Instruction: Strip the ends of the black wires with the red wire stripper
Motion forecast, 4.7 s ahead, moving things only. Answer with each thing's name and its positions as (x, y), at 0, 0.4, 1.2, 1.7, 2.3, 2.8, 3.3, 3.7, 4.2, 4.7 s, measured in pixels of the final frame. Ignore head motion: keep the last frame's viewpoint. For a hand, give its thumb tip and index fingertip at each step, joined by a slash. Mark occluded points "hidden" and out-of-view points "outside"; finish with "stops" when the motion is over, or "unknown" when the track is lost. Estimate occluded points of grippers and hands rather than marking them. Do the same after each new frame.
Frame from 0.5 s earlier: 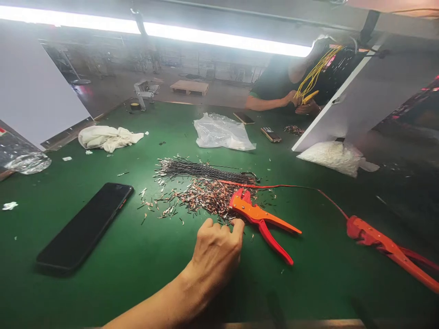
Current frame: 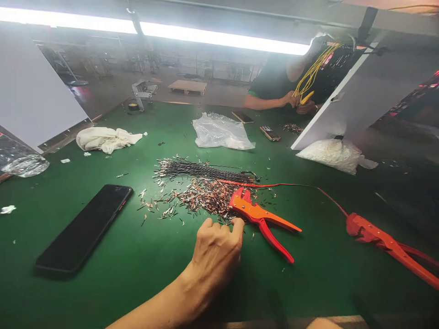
left hand: (231, 230)/(234, 232) (229, 230)/(234, 230) (229, 228)/(232, 231) (225, 228)/(231, 223) (227, 229)/(233, 226) (246, 240)/(243, 243) (259, 248)/(248, 257) (261, 253)/(249, 259) (235, 216)/(229, 222) (211, 192)/(209, 192)

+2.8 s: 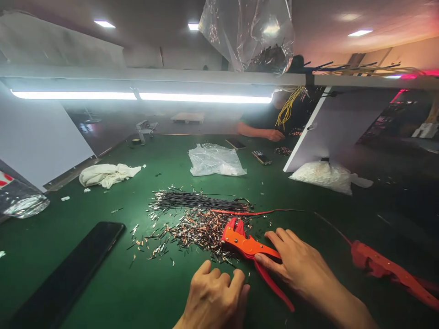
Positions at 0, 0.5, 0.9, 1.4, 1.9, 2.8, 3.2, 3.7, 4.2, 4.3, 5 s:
red wire stripper: (250, 248) (250, 248) (250, 248) (250, 247) (250, 245) (276, 205) (293, 202) (281, 216) (284, 218) (285, 220) (275, 231)
left hand: (240, 282)/(237, 286) (252, 292)/(241, 306) (255, 299)/(243, 308) (226, 253)/(221, 260) (202, 225)/(201, 226) (226, 191)/(225, 184) (223, 214)/(240, 221) (238, 228)/(246, 237) (255, 243)/(259, 257) (252, 239)/(256, 248) (220, 218)/(222, 223)
right hand: (258, 251)/(266, 243) (258, 252)/(267, 244) (259, 253)/(268, 244) (266, 286)/(274, 257) (276, 277)/(269, 259) (281, 226)/(268, 224) (298, 218)/(278, 215) (287, 235)/(265, 235) (291, 239)/(264, 234) (292, 240)/(264, 235) (285, 274)/(257, 253)

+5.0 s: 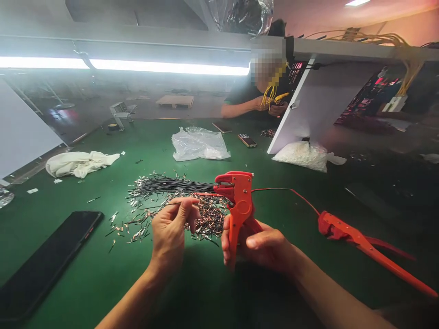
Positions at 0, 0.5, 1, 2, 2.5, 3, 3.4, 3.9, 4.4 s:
red wire stripper: (242, 207) (253, 204) (249, 206) (290, 182) (252, 209) (252, 212) (250, 214) (251, 213) (248, 210)
single black wire: (187, 198) (183, 181) (174, 192) (223, 199) (185, 240) (196, 257) (204, 264) (207, 262) (203, 254)
left hand: (193, 200)/(198, 204) (179, 179)/(185, 184) (182, 188)/(190, 190) (251, 175)/(253, 193) (216, 197)/(222, 203) (220, 212)/(227, 217) (227, 216)/(232, 223) stops
right hand: (251, 244)/(228, 229) (264, 240)/(238, 227) (259, 244)/(235, 230) (286, 213)/(272, 197) (259, 247)/(233, 228) (256, 248)/(233, 230) (248, 242)/(233, 233) (247, 232)/(236, 243) (244, 224)/(237, 245)

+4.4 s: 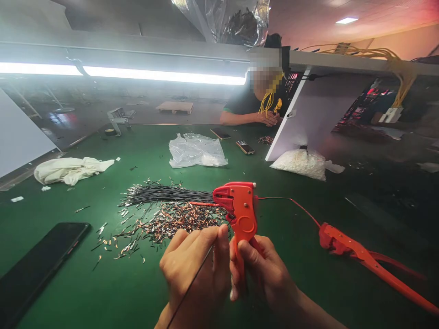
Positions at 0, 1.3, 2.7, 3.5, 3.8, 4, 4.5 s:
red wire stripper: (245, 225) (241, 247) (245, 239) (240, 250) stops
single black wire: (193, 280) (132, 232) (134, 234) (131, 229) (127, 212) (107, 195) (147, 185)
left hand: (221, 232)/(224, 241) (189, 203)/(187, 227) (195, 203)/(193, 226) (191, 204)/(180, 230) (193, 202)/(187, 232) (192, 201)/(186, 232) (196, 201)/(188, 233)
right hand: (241, 242)/(232, 265) (242, 285)/(224, 282) (246, 261)/(241, 269) (243, 285)/(221, 290) (238, 282)/(221, 282) (238, 288)/(223, 290) (236, 281)/(225, 281)

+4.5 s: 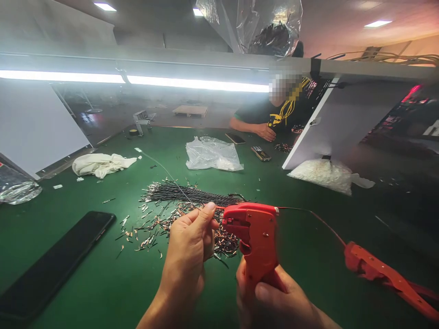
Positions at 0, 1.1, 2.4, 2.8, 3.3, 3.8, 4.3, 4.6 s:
red wire stripper: (261, 256) (270, 237) (266, 250) (269, 247) (264, 246) (264, 247) (263, 250) (267, 251)
left hand: (221, 202)/(210, 232) (223, 216)/(228, 203) (218, 218)/(224, 225) (216, 216)/(222, 218) (213, 216)/(218, 224) (212, 218)/(217, 227) (213, 218)/(217, 238) (214, 216)/(216, 234)
right hand: (257, 288)/(243, 286) (267, 254)/(262, 285) (266, 280)/(251, 277) (268, 275)/(264, 296) (267, 268)/(253, 272) (265, 272)/(250, 277) (269, 281)/(242, 289) (274, 284)/(245, 288)

